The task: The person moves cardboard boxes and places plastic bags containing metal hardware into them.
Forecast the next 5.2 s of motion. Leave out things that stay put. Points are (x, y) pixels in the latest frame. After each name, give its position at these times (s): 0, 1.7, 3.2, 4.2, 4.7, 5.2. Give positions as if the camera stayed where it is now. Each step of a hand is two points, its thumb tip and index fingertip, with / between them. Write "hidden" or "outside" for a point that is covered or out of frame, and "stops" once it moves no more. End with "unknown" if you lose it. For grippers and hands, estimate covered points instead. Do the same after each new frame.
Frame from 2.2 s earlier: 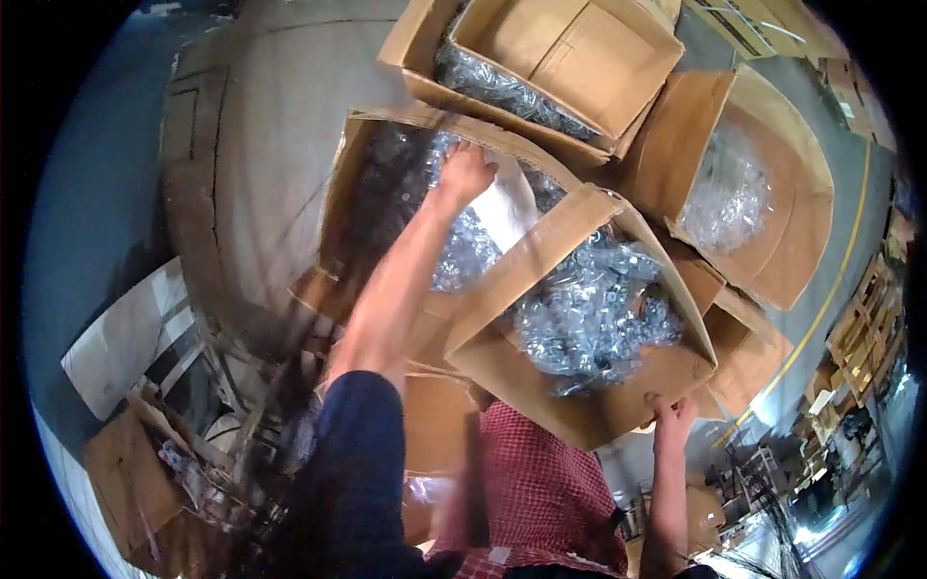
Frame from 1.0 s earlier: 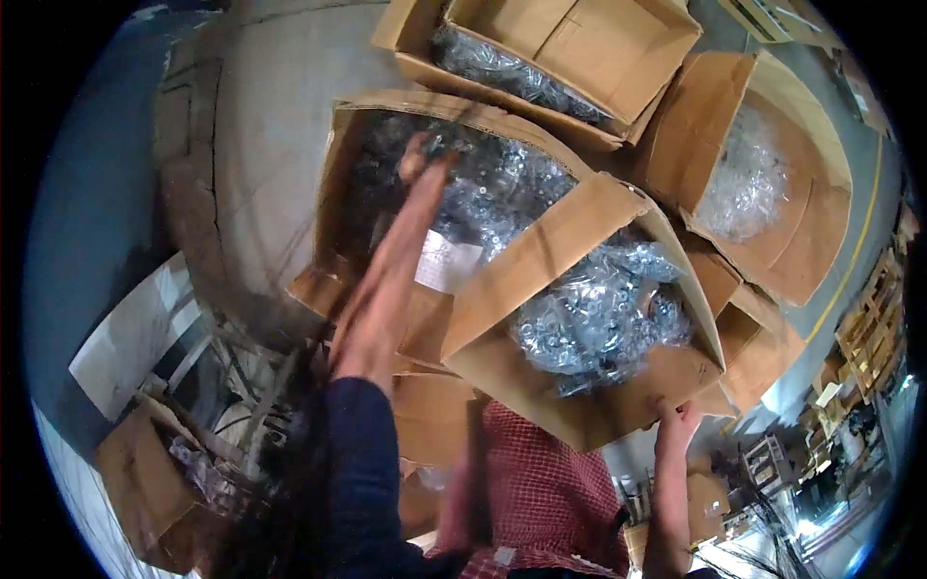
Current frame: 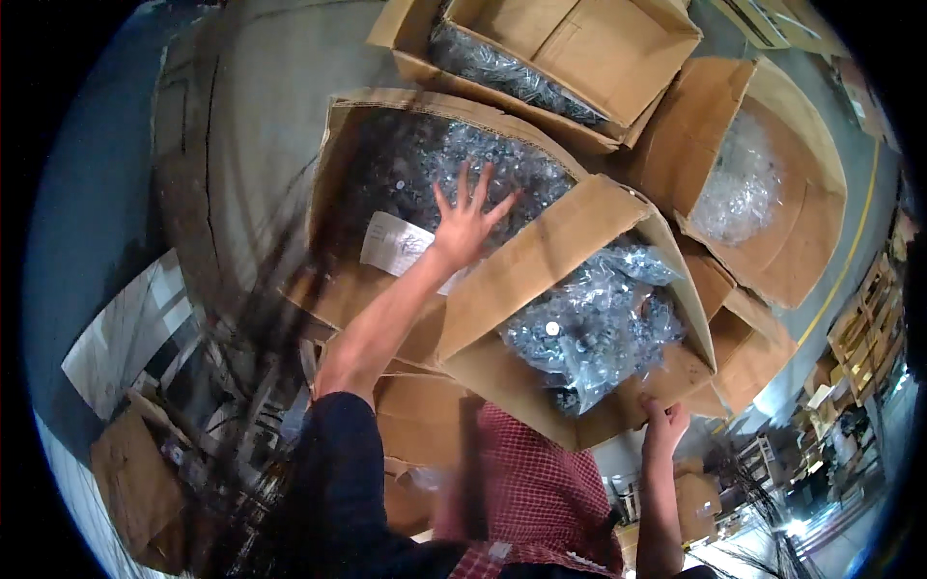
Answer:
small cardboard box: (579, 314) (596, 318) (660, 266) (667, 257) (677, 251) (679, 261)
plastic bags of metal hardware: hidden hidden (492, 196) (499, 261) (668, 326) hidden
left hand: (490, 226)/(517, 188) (555, 395)/(571, 294) (515, 214)/(515, 157) (500, 266)/(483, 226) (575, 304)/(570, 260) (507, 267)/(537, 256)
right hand: (653, 398)/(651, 395) (649, 397)/(646, 388) (755, 297)/(767, 278) (752, 294)/(749, 292) (752, 292)/(749, 289) (756, 294)/(759, 293)

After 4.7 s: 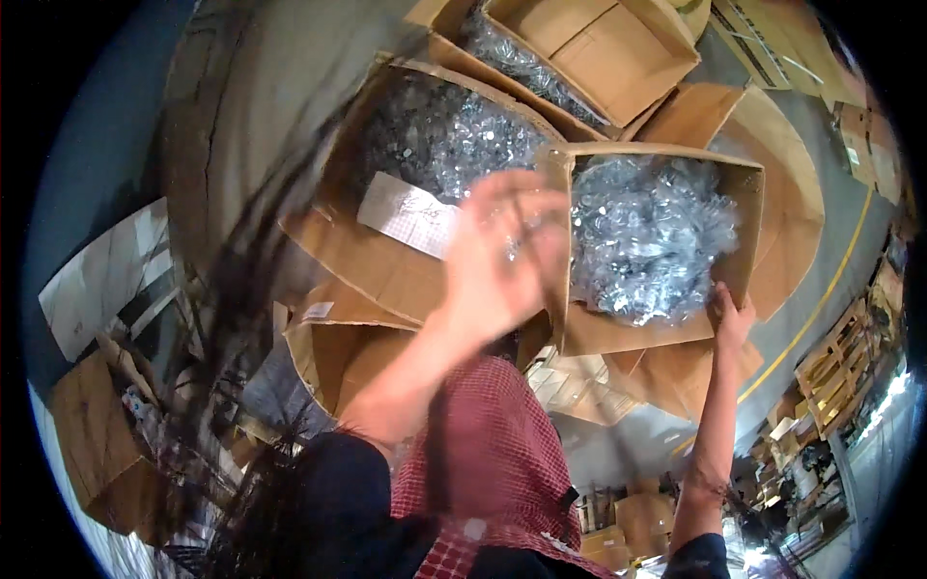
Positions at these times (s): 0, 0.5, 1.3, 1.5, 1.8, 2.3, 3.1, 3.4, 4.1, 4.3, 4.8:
small cardboard box: (655, 243) (656, 250) (633, 243) (638, 239) (634, 233) (645, 254) (641, 256) (640, 247) (655, 257) (665, 273) (662, 272)
plastic bags of metal hardware: hidden (501, 225) (478, 245) (464, 247) (498, 307) (663, 290) hidden hidden hidden hidden hidden
plastic bags of metal hardware: hidden hidden hidden hidden hidden hidden (406, 114) (460, 194) hidden hidden hidden
left hand: (561, 244)/(560, 201) (490, 248)/(520, 241) (471, 252)/(486, 239) (457, 260)/(464, 238) (492, 341)/(512, 320) (468, 161)/(461, 133) (425, 123)/(408, 101) (479, 235)/(447, 173) (447, 174)/(434, 112) (459, 178)/(436, 117) (473, 187)/(437, 133)
right hand: (724, 285)/(721, 284) (728, 284)/(731, 286) (720, 283)/(721, 281) (722, 285)/(724, 282) (719, 279)/(722, 278) (725, 293)/(735, 278) (726, 297)/(736, 281) (726, 289)/(734, 270) (731, 297)/(739, 277) (735, 314)/(746, 298) (734, 305)/(737, 297)

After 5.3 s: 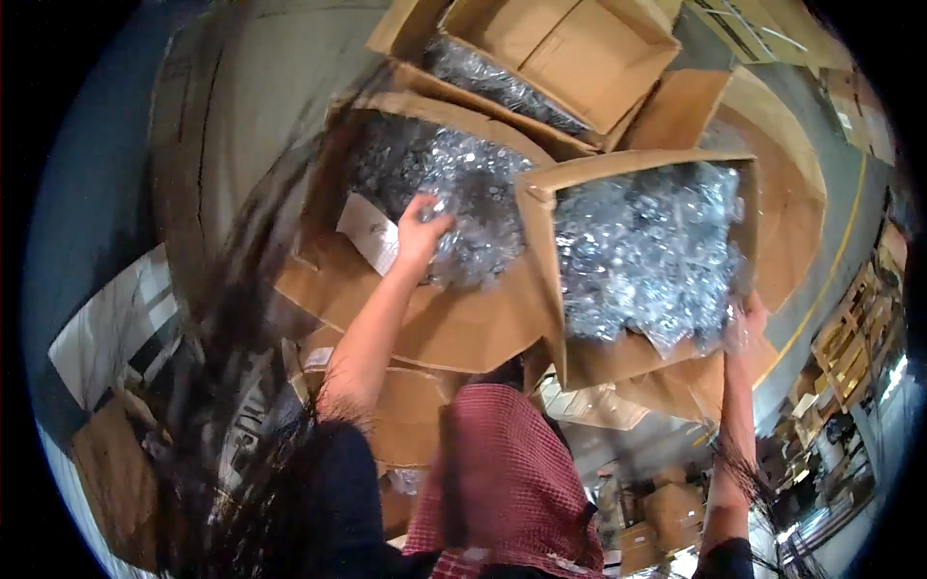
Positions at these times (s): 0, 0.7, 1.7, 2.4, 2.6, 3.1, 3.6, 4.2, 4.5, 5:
small cardboard box: (642, 265) (645, 261) (653, 286) (640, 255) (640, 252) (650, 273) (660, 285) (647, 265) (627, 247) (633, 232)
plastic bags of metal hardware: (452, 207) (558, 289) hidden hidden hidden hidden hidden hidden hidden hidden
plastic bags of metal hardware: hidden hidden hidden (542, 309) (670, 253) hidden hidden hidden hidden hidden
plastic bags of metal hardware: hidden hidden hidden hidden hidden hidden (499, 187) (493, 184) (463, 249) (664, 337)
left hand: (449, 221)/(440, 206) (480, 199)/(483, 186) (508, 162)/(487, 138) (562, 343)/(533, 311) (681, 314)/(696, 241) (484, 185)/(462, 159) (527, 200)/(512, 179) (512, 198)/(491, 171) (460, 250)/(443, 220) (639, 339)/(681, 324)
right hand: (730, 298)/(735, 281) (727, 304)/(731, 288) (744, 326)/(756, 312) (732, 287)/(732, 277) (732, 285)/(731, 276) (729, 300)/(737, 289) (735, 314)/(748, 301) (736, 291)/(738, 280) (726, 279)/(725, 270) (726, 273)/(729, 262)

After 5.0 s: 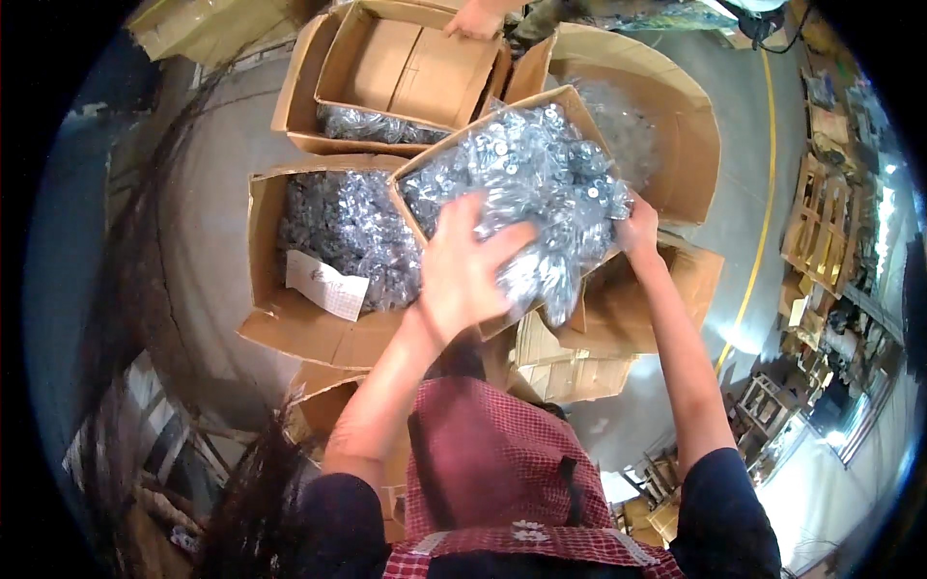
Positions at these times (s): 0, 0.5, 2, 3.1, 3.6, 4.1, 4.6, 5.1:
small cardboard box: (514, 200) (505, 194) (525, 218) (525, 219) (543, 222) (543, 221) (522, 219) (516, 207)
plastic bags of metal hardware: (529, 253) (506, 240) hidden hidden hidden hidden hidden hidden
plastic bags of metal hardware: hidden hidden hidden hidden (382, 279) (382, 279) (369, 309) (648, 198)
left hand: (510, 264)/(529, 232) (509, 304)/(523, 259) (398, 297)/(382, 276) (422, 267)/(395, 245) (407, 300)/(397, 265) (401, 297)/(398, 265) (376, 319)/(370, 286) (612, 198)/(645, 176)
right hand: (611, 197)/(615, 188) (509, 262)/(524, 191) (606, 150)/(594, 154) (610, 165)/(596, 164) (612, 164)/(596, 162) (621, 165)/(603, 162) (611, 166)/(597, 168) (612, 162)/(598, 159)

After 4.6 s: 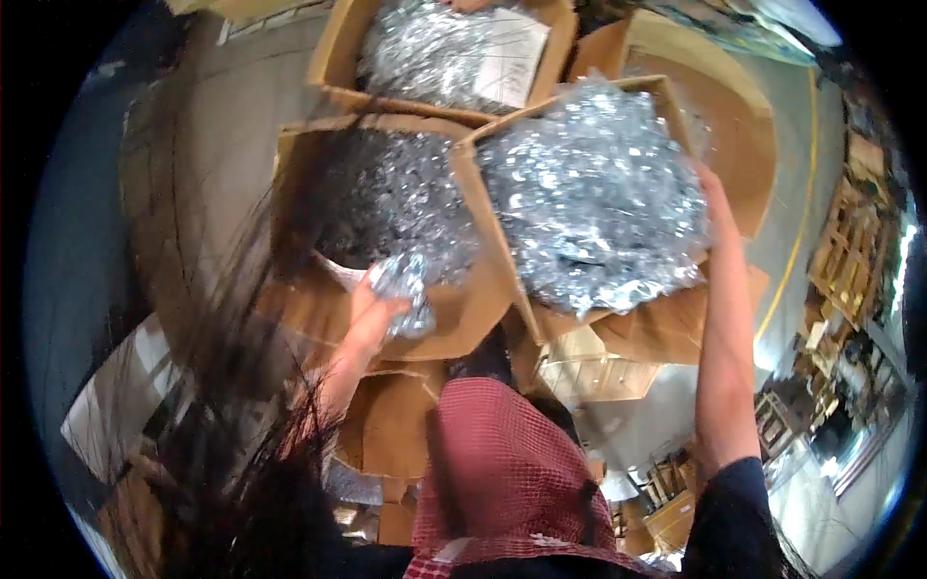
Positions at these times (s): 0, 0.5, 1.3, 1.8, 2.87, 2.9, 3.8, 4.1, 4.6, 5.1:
small cardboard box: (582, 207) (579, 193) (602, 210) (617, 221) (626, 223) (622, 225) (614, 219) (618, 219) (586, 217) (567, 188)
white paper label: (342, 272) (342, 272) (342, 272) (395, 254) (422, 234) stops
plastic bags of metal hardware: (401, 292) (736, 210) (673, 172) hidden hidden hidden hidden hidden hidden hidden
plastic bags of metal hardware: hidden hidden hidden hidden hidden hidden (358, 255) (378, 257) (381, 258) (434, 307)
left hand: (409, 304)/(404, 267) (714, 206)/(750, 188) (532, 167)/(564, 146) (386, 241)/(390, 229) (354, 262)/(342, 229) (351, 261)/(340, 230) (404, 275)/(353, 237) (404, 273)/(385, 250) (397, 275)/(388, 248) (434, 320)/(418, 290)
right hand: (686, 163)/(670, 162) (688, 160)/(671, 153) (705, 177)/(686, 167) (731, 200)/(723, 203) (732, 206)/(722, 198) (729, 203)/(719, 196) (725, 189)/(714, 181) (725, 185)/(714, 178) (709, 170)/(697, 164) (678, 160)/(661, 158)

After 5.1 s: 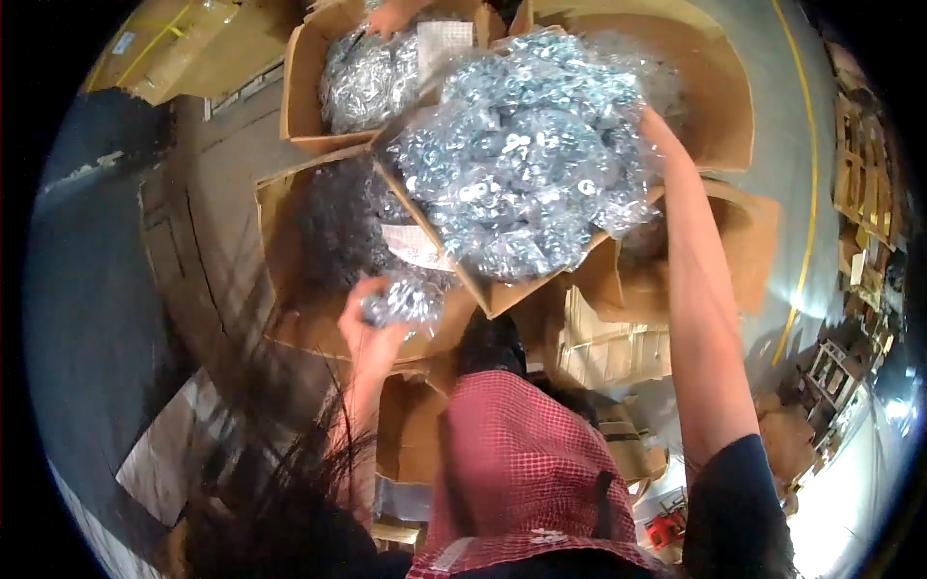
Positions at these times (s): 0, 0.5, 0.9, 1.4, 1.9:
plastic bags of metal hardware: (404, 303) (481, 215) (484, 202) hidden hidden
left hand: (408, 314)/(388, 291) (505, 265)/(520, 212) (562, 246)/(545, 187) (399, 201)/(406, 190) (438, 237)/(432, 199)
right hand: (618, 103)/(604, 108) (605, 98)/(589, 103) (604, 96)/(588, 103) (648, 93)/(619, 82) (618, 111)/(589, 97)

